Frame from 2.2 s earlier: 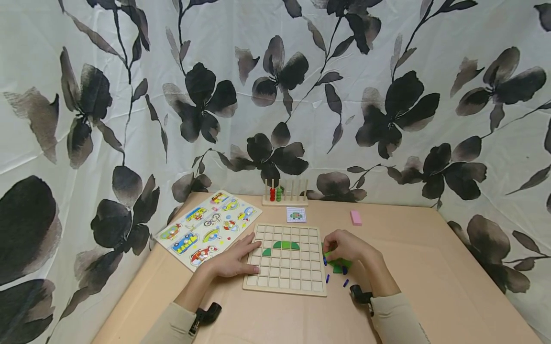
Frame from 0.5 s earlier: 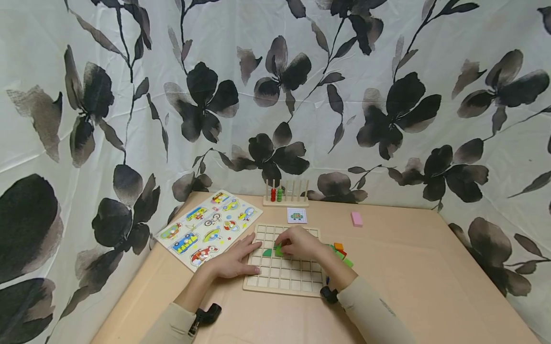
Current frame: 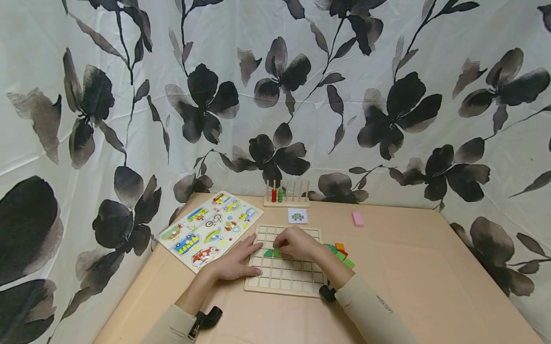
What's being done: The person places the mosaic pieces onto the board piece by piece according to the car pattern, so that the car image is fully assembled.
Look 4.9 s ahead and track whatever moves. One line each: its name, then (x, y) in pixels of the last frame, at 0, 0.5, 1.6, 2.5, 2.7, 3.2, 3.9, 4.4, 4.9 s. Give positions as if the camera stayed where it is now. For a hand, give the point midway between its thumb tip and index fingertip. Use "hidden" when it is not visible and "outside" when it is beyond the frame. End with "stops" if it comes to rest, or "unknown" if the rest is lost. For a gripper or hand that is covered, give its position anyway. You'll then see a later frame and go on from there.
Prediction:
orange square tile: (340, 247) (340, 247) hidden hidden hidden hidden hidden (341, 246) (314, 242)
right hand: (273, 252) (274, 255) (297, 241) (330, 240) (330, 242) (331, 241) (335, 246) (337, 247) (310, 243)

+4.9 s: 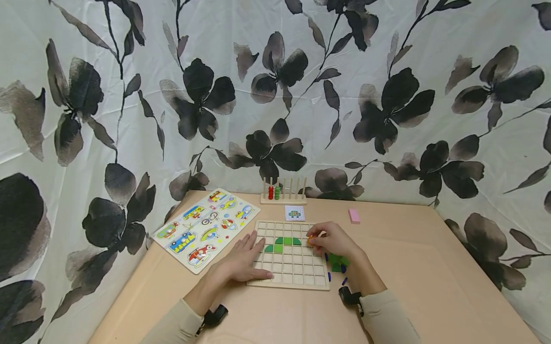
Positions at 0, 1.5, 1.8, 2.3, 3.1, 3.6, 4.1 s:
orange square tile: (312, 240) (287, 248) stops
right hand: (307, 241) (280, 249) (284, 251) (287, 244) (314, 232) (322, 236) (323, 244)

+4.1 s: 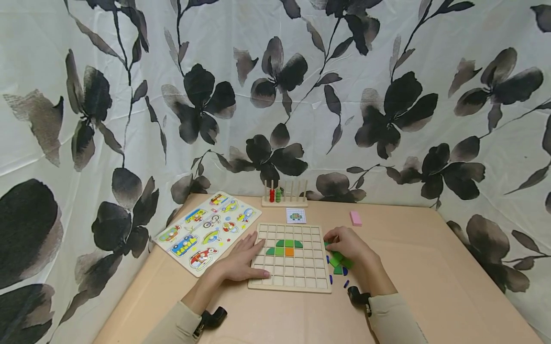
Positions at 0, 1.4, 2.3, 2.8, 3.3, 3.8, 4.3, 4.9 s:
red quarter-circle tile: hidden (344, 252) (345, 250) (349, 245) (350, 251) (353, 250) (349, 233) (318, 234)
right hand: (324, 245) (341, 254) (343, 256) (347, 250) (347, 254) (349, 255) (344, 241) (315, 238)

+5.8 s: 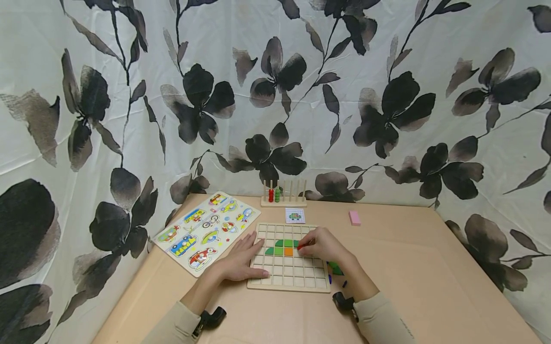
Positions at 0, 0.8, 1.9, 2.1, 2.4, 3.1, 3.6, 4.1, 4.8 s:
right hand: (296, 251) (295, 255) (294, 256) (295, 254) (303, 245) (323, 238) (324, 244) (325, 248) (319, 238)

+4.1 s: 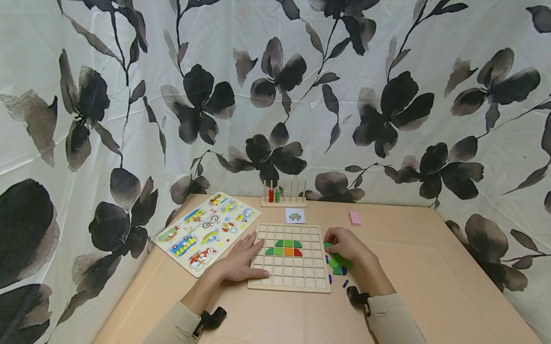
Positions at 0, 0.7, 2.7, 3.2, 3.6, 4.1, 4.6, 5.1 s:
dark green quarter-circle tile: (327, 246) (325, 236) (307, 251) stops
dark green quarter-circle tile: (333, 250) (333, 250) (333, 250) (333, 250) (333, 250) (333, 250) (333, 248) (330, 239)
right hand: (325, 248) (319, 239) (305, 254) (305, 255) (309, 242) (327, 240) (331, 253) (326, 245)

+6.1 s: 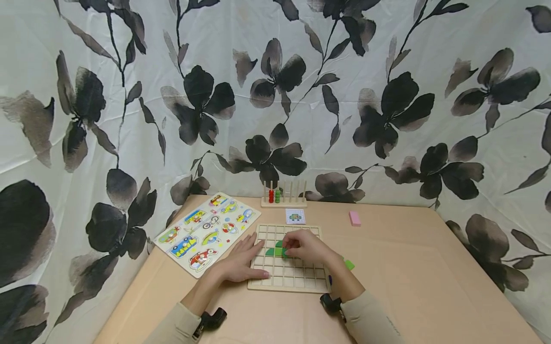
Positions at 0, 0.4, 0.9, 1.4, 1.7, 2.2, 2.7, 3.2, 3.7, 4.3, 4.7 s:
dark green quarter-circle tile: (284, 251) (273, 257) stops
right hand: (282, 253) (270, 257) (266, 259) (266, 259) (266, 260) (266, 262) (268, 262) (268, 263) (278, 255) (304, 242) (322, 244)

